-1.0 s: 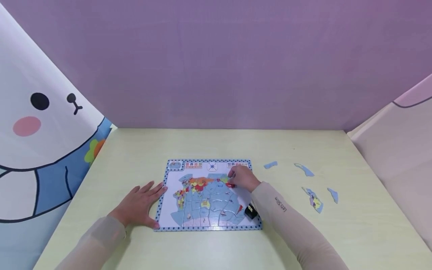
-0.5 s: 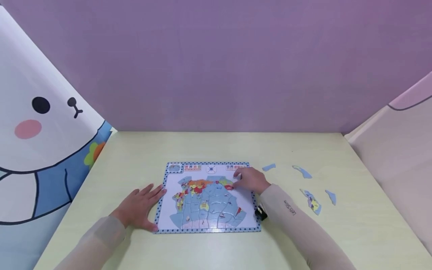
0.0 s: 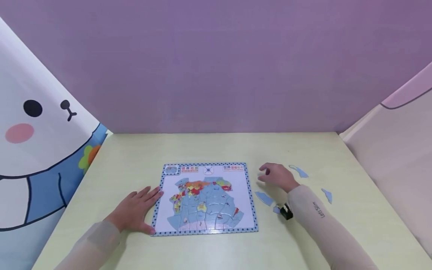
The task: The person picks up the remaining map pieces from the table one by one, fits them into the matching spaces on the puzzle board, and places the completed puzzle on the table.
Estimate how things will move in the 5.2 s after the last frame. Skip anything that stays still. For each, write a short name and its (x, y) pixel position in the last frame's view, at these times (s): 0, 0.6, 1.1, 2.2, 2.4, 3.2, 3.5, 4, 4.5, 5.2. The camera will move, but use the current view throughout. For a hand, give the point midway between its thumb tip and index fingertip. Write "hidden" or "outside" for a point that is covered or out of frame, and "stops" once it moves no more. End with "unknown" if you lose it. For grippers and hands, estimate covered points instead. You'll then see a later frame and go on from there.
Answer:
blue puzzle piece with yellow South America: (309, 201) (309, 201) (309, 201) (309, 200) (309, 199) (303, 198) (299, 199) (291, 201) (282, 199) (264, 199)
right hand: (258, 175) (290, 180) (308, 190) (308, 202) (308, 202) (304, 202) (301, 202) (294, 199) (284, 197) (267, 198)

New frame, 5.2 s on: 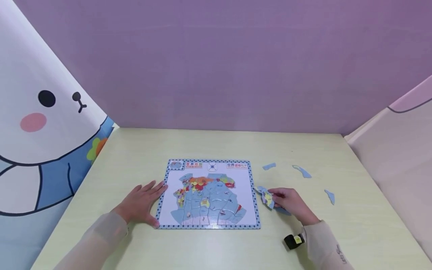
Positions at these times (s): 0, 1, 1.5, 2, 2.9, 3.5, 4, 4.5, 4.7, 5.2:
blue puzzle piece with yellow South America: (267, 197) (253, 198) (251, 198) (249, 199) (246, 199) stops
right hand: (269, 196) (256, 197) (253, 197) (251, 197) (248, 196) (247, 195) stops

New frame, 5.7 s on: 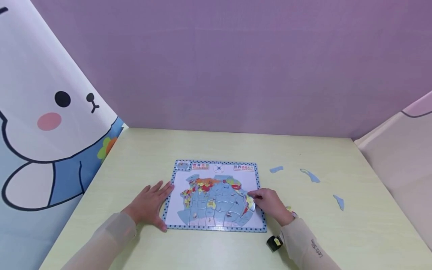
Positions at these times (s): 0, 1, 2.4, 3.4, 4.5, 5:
right hand: (249, 199) (247, 200) (245, 201) (245, 201) (254, 185) (261, 184)

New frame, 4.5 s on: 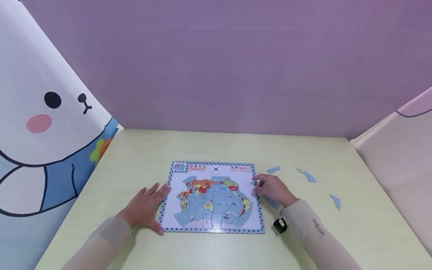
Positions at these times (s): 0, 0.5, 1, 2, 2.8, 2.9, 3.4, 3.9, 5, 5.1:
plain blue ocean puzzle piece: (273, 202) (273, 202) (273, 202) (271, 201) (262, 196) (261, 195) (251, 195) (236, 193) (189, 195) (186, 196)
right hand: (251, 186) (259, 184) (266, 199) (266, 202) (258, 190) (260, 189) (250, 189) (234, 186) (188, 188) (185, 189)

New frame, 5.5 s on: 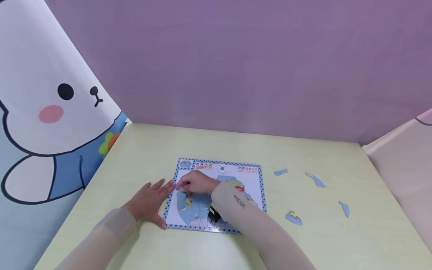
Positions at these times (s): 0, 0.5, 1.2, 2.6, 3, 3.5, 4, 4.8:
right hand: (177, 191) (175, 193) (175, 194) (175, 198) (175, 197) (177, 197) (206, 192) (251, 199)

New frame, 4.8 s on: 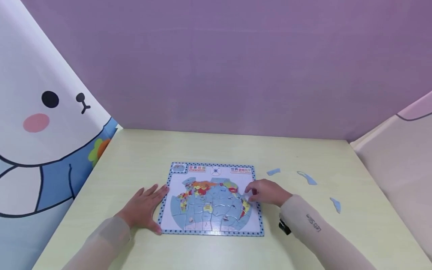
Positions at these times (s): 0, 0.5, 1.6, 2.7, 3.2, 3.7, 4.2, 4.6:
right hand: (245, 199) (261, 202) (290, 218) (285, 217) (287, 217) (286, 216) (285, 215) (282, 210)

